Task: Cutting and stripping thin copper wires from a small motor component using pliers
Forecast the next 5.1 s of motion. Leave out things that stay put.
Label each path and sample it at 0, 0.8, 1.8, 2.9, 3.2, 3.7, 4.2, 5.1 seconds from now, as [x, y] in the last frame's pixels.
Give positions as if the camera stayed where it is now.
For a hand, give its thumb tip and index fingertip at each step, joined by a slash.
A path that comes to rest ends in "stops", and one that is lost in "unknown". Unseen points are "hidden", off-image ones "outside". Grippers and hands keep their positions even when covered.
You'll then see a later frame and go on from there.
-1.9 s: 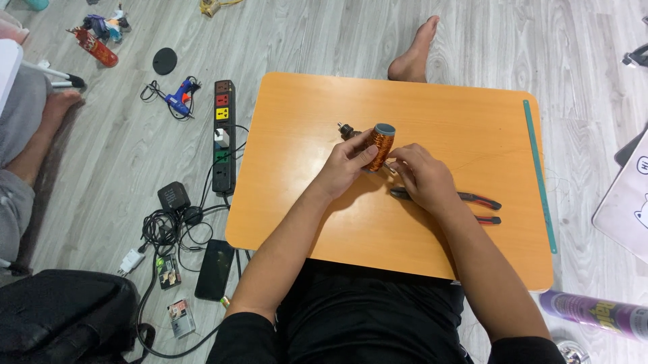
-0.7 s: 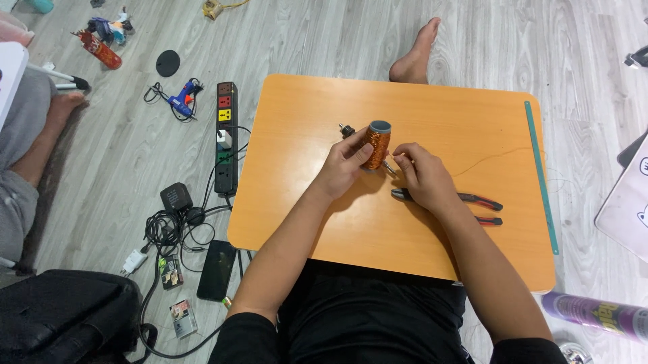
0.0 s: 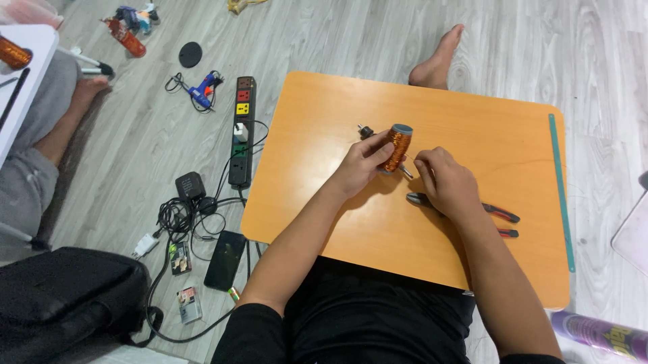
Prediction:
left hand: [395, 146]/[400, 130] [403, 151]/[410, 140] [413, 155]/[409, 141] [391, 141]/[393, 124] [389, 140]/[391, 122] [390, 143]/[394, 123] [396, 150]/[395, 125] [396, 154]/[399, 127]
right hand: [417, 164]/[418, 161] [421, 166]/[419, 160] [424, 165]/[424, 164] [431, 159]/[432, 160] [444, 149]/[439, 150] [460, 143]/[460, 138] [424, 155]/[419, 156] [421, 161]/[428, 155]

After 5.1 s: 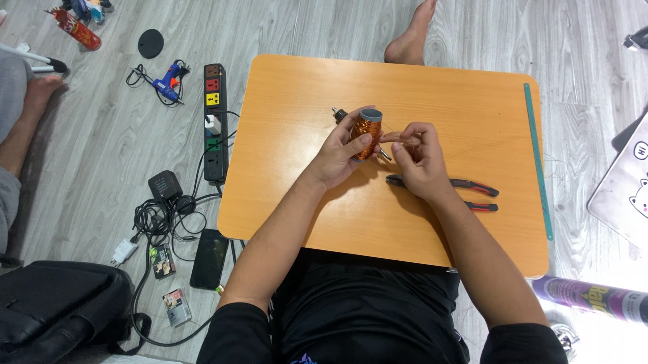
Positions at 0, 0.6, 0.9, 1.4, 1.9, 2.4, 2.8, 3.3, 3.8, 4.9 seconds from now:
left hand: [370, 136]/[373, 108] [375, 144]/[376, 127] [380, 145]/[379, 132] [380, 140]/[382, 124] [376, 142]/[371, 124] stops
right hand: [397, 142]/[403, 135] [399, 139]/[398, 130] [401, 138]/[396, 127] [412, 130]/[399, 134] [408, 132]/[396, 132] [403, 132]/[392, 130] stops

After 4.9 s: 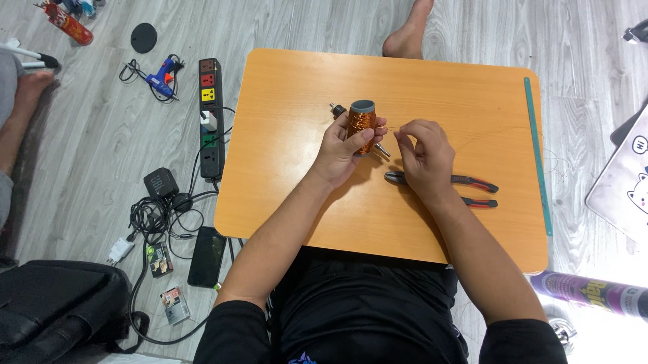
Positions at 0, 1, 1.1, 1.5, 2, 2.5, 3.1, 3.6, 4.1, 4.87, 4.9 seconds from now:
copper wire spool: [361, 125] [360, 125] [360, 125] [360, 125] [357, 123] [370, 130] [367, 146] [364, 147] stops
small brown rotary tool: [339, 111] [339, 111] [339, 111] [339, 111] [339, 111] [339, 111] [339, 111] [362, 118] [371, 112] stops
left hand: [372, 132]/[367, 117] [371, 133]/[364, 117] [372, 134]/[364, 118] [375, 134]/[364, 118] [373, 134]/[362, 117] [383, 143]/[375, 122] [377, 161]/[374, 133] [375, 156]/[380, 134] [388, 142]/[387, 126] [387, 144]/[382, 115] [387, 144]/[383, 117]
right hand: [398, 130]/[400, 130] [408, 128]/[397, 125] [407, 130]/[397, 125] [406, 130]/[402, 123] [434, 120]/[421, 113] [397, 133]/[394, 132] [397, 138]/[395, 142] [394, 138]/[391, 140] [393, 138]/[390, 139] [399, 134]/[394, 132] [399, 134]/[394, 132]

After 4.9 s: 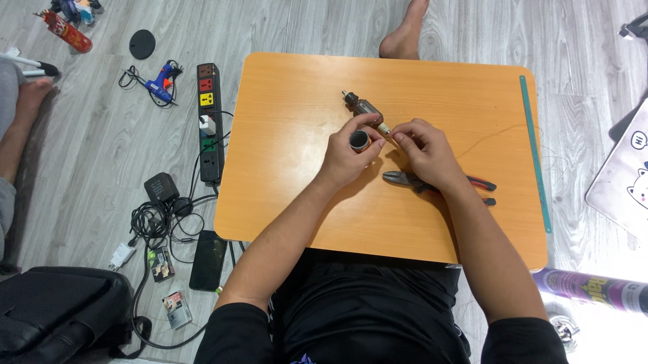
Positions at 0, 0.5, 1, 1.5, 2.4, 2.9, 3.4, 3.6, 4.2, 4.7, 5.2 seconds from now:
left hand: [384, 144]/[379, 117] [384, 143]/[380, 140] [384, 145]/[380, 142] [382, 141]/[377, 139] [379, 137]/[374, 136] [383, 142]/[378, 141] stops
right hand: [395, 133]/[391, 132] [398, 138]/[394, 137] [400, 133]/[403, 128] [398, 137]/[396, 137] [403, 138]/[398, 135] [402, 132]/[403, 129] [402, 135]/[397, 129] [398, 138]/[391, 125] [394, 151]/[391, 146] [393, 144]/[388, 141] [398, 132]/[391, 134]

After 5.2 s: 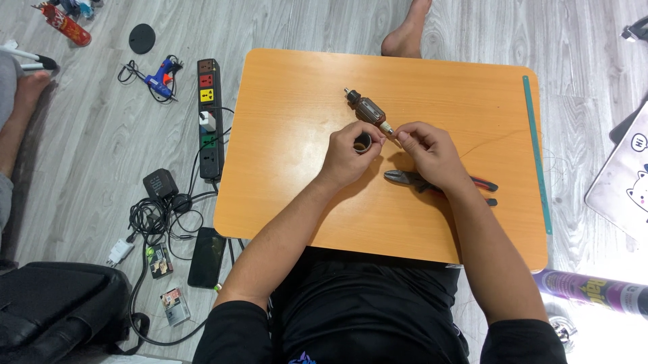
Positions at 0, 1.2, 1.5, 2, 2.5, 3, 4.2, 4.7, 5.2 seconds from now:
left hand: [382, 141]/[380, 141] [378, 135]/[372, 135] [379, 136]/[373, 135] [380, 137]/[373, 137] [384, 145]/[378, 144] [382, 144]/[378, 145] [388, 141]/[383, 138] [376, 134]/[370, 118] [386, 144]/[385, 136]
right hand: [400, 130]/[392, 132] [397, 139]/[398, 132] [400, 136]/[399, 135] [394, 146]/[392, 144] [400, 136]/[395, 140] [399, 142]/[396, 142] [397, 131]/[394, 134] [394, 133]/[392, 134] [399, 130]/[397, 132]

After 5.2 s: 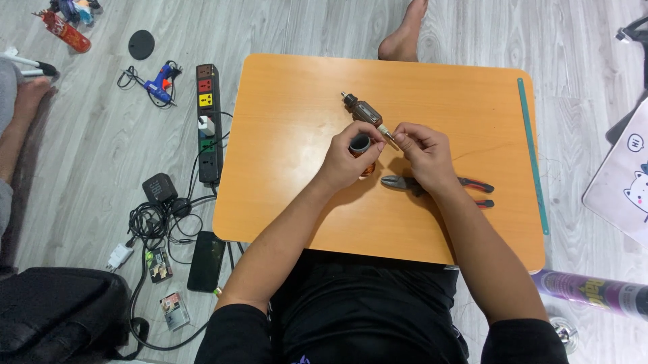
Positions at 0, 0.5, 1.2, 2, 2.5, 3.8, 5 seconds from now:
left hand: [383, 146]/[382, 139] [382, 145]/[380, 139] [376, 145]/[375, 141] [380, 140]/[371, 137] [378, 146]/[375, 126] [378, 134]/[373, 136] [382, 141]/[377, 139]

